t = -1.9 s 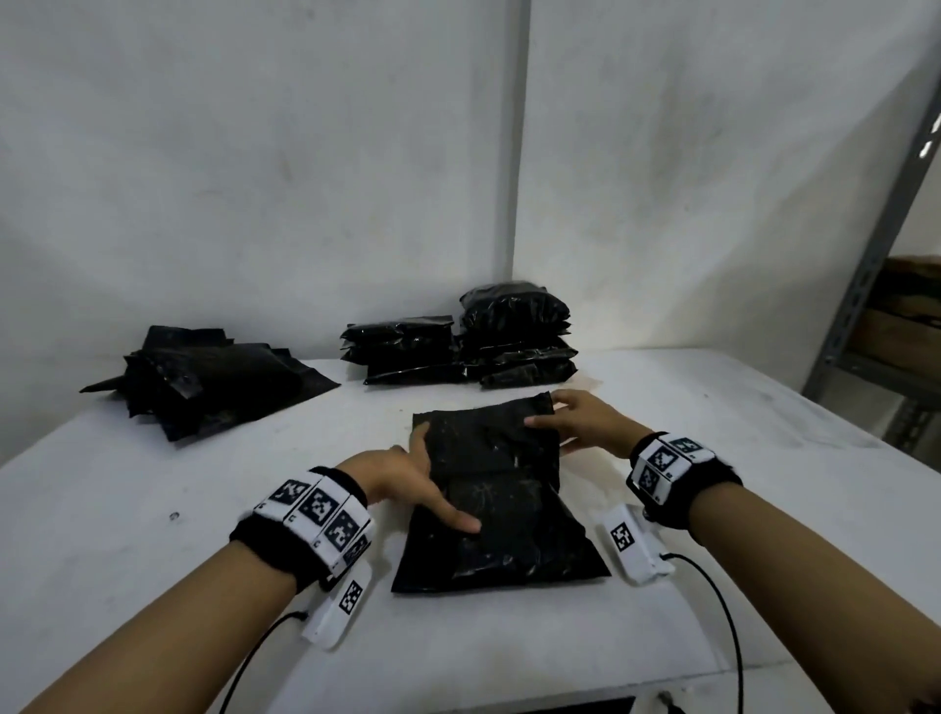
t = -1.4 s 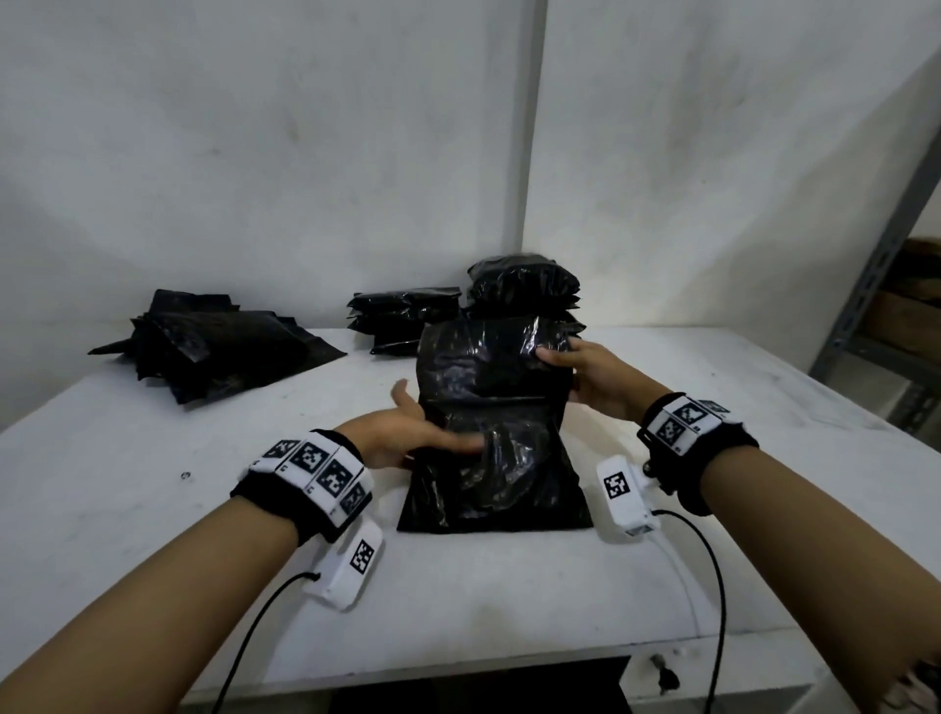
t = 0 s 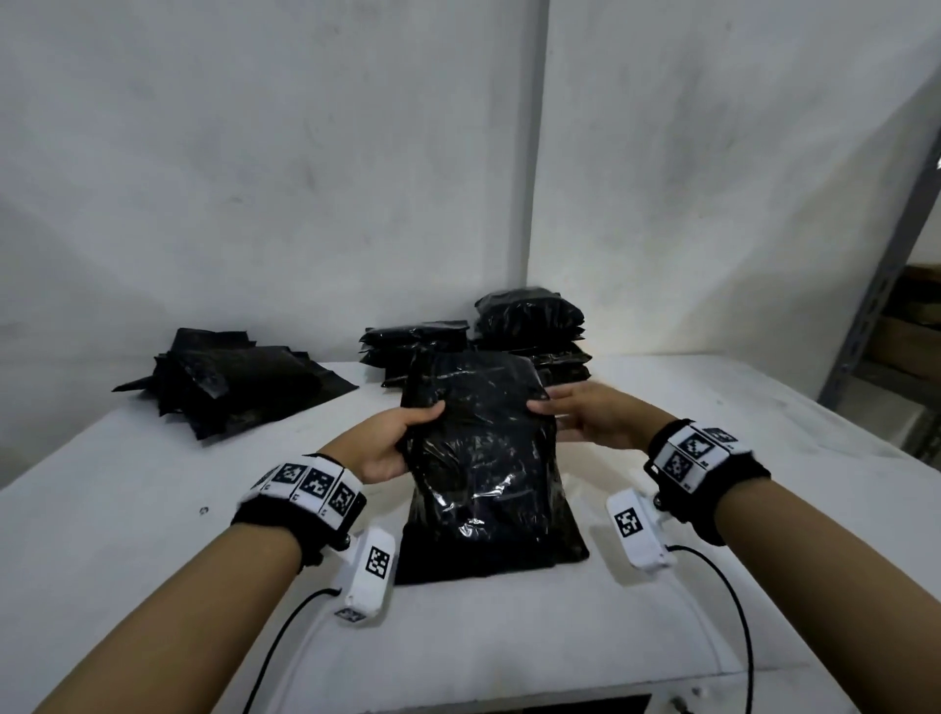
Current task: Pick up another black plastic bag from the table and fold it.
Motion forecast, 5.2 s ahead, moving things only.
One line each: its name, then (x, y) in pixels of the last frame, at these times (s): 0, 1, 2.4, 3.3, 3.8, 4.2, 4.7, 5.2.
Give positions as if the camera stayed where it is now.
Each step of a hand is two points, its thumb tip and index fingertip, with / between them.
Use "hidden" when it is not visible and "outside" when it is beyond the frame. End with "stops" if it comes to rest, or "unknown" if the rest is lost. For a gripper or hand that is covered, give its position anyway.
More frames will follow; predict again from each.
black plastic bag: (484, 471) (488, 475) (492, 486) (498, 510) (499, 514) (505, 517) stops
left hand: (445, 409)/(463, 417) (417, 392)/(411, 391) (423, 407)/(426, 421) (419, 511)/(435, 487) (420, 532)/(433, 506) (514, 541)/(523, 484) (501, 560)/(523, 493) (496, 563)/(511, 480)
right hand: (530, 406)/(519, 404) (540, 393)/(542, 397) (544, 416)/(541, 427) (562, 482)/(560, 474) (565, 495)/(544, 493) (561, 497)/(552, 494) (533, 455)/(550, 462) (527, 476)/(534, 466)

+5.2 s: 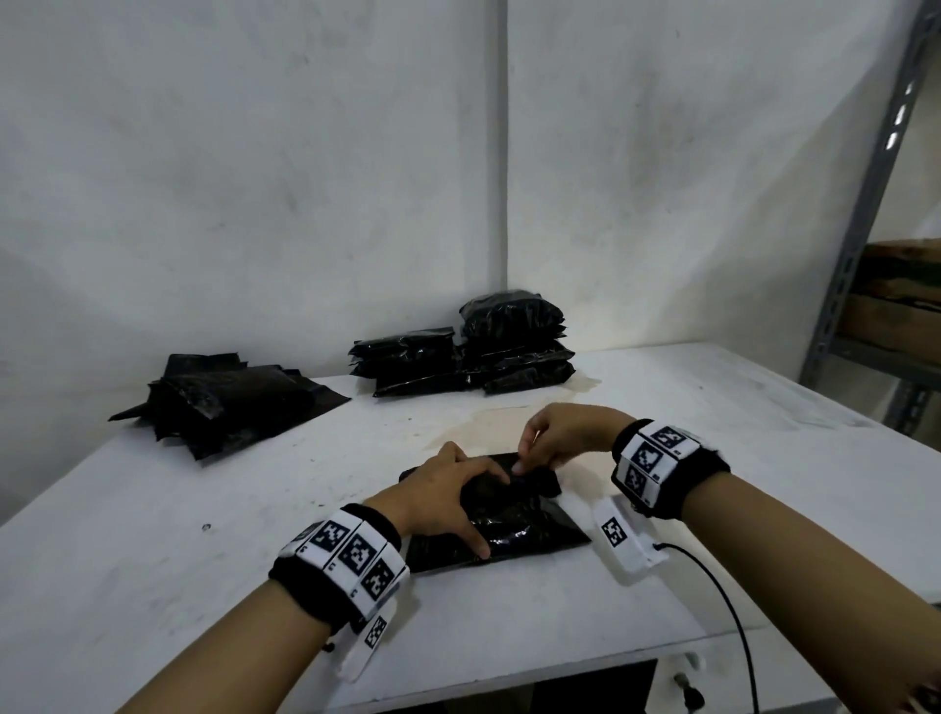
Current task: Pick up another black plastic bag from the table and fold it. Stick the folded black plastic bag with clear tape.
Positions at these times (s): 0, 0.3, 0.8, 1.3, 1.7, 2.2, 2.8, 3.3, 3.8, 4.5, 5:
black plastic bag: (496, 514) (489, 514) (491, 511) (499, 508) (558, 469) (590, 443) stops
left hand: (490, 553)/(501, 474) (486, 506)/(469, 457) (456, 474)/(466, 445) (498, 561)/(497, 486) (552, 513)/(557, 452) (582, 486)/(588, 434) stops
right hand: (516, 468)/(521, 459) (502, 493)/(518, 482) (508, 497)/(521, 487) (512, 483)/(539, 464) (570, 451)/(586, 443) (685, 411)/(702, 411) (694, 434)/(704, 424) (702, 437)/(695, 429) (721, 426)/(707, 434) stops

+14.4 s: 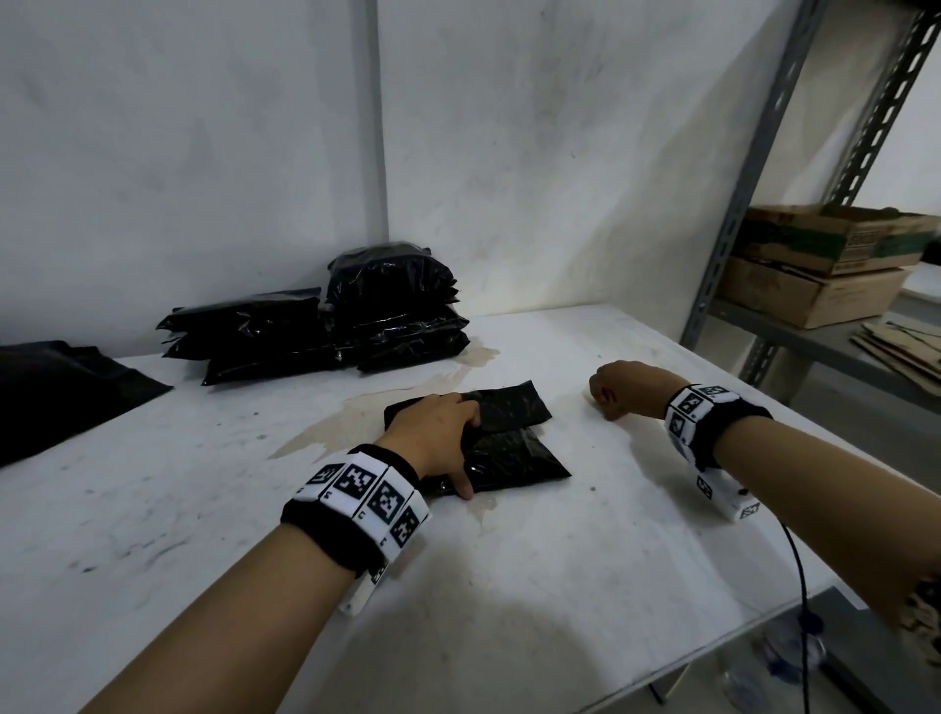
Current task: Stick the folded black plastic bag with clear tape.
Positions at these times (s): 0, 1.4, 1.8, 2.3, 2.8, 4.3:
right hand: (610, 410)/(605, 405) (608, 394)/(609, 395) (619, 392)/(614, 400) (612, 354)/(593, 360) (606, 326)/(584, 332) (604, 176)/(582, 160)

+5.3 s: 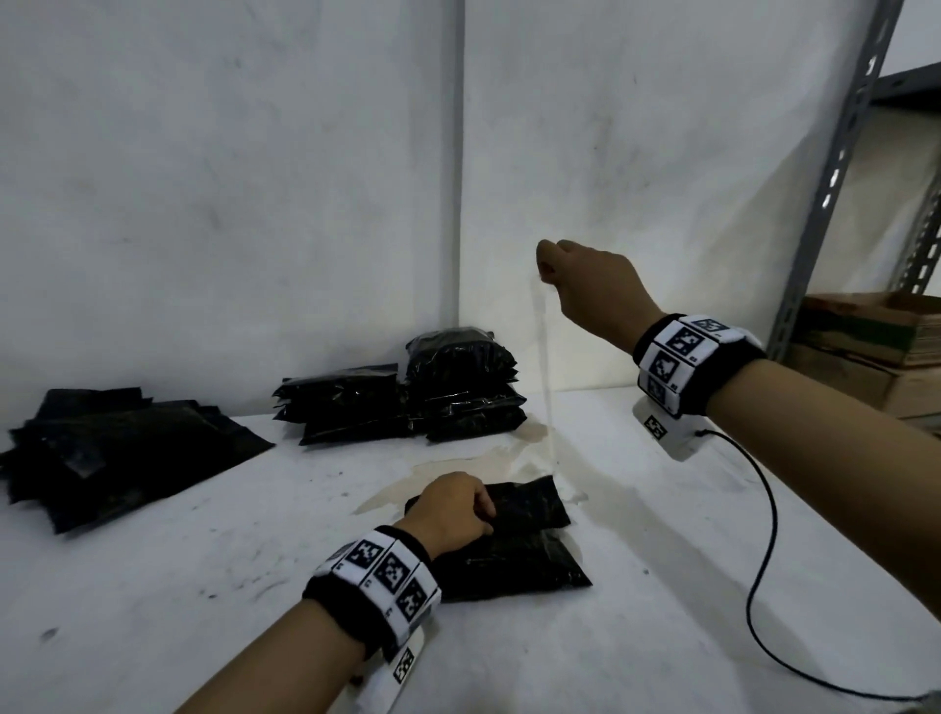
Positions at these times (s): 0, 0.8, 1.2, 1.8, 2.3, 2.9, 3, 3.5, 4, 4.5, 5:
clear tape strip: (545, 361) (513, 349) (489, 353) (427, 373) (430, 366) (448, 399) (455, 419) (477, 473) (480, 498) (490, 511) (488, 516)
left hand: (491, 523)/(492, 513) (469, 428)/(497, 468) (486, 416)/(503, 435) (339, 395)/(335, 388) (336, 377)/(330, 370) (357, 398)/(338, 389) (365, 420)/(347, 409) (376, 475)/(381, 480) (380, 493)/(379, 506) (392, 505)/(380, 524) (395, 512)/(383, 529)
right hand: (565, 272)/(554, 273) (532, 250)/(520, 247) (535, 250)/(522, 247) (535, 359)/(527, 354) (532, 361)/(525, 352) (552, 390)/(570, 369) (562, 405)/(574, 388) (582, 463)/(574, 465) (585, 487)/(577, 487) (595, 498)/(587, 499) (592, 508)/(588, 511)

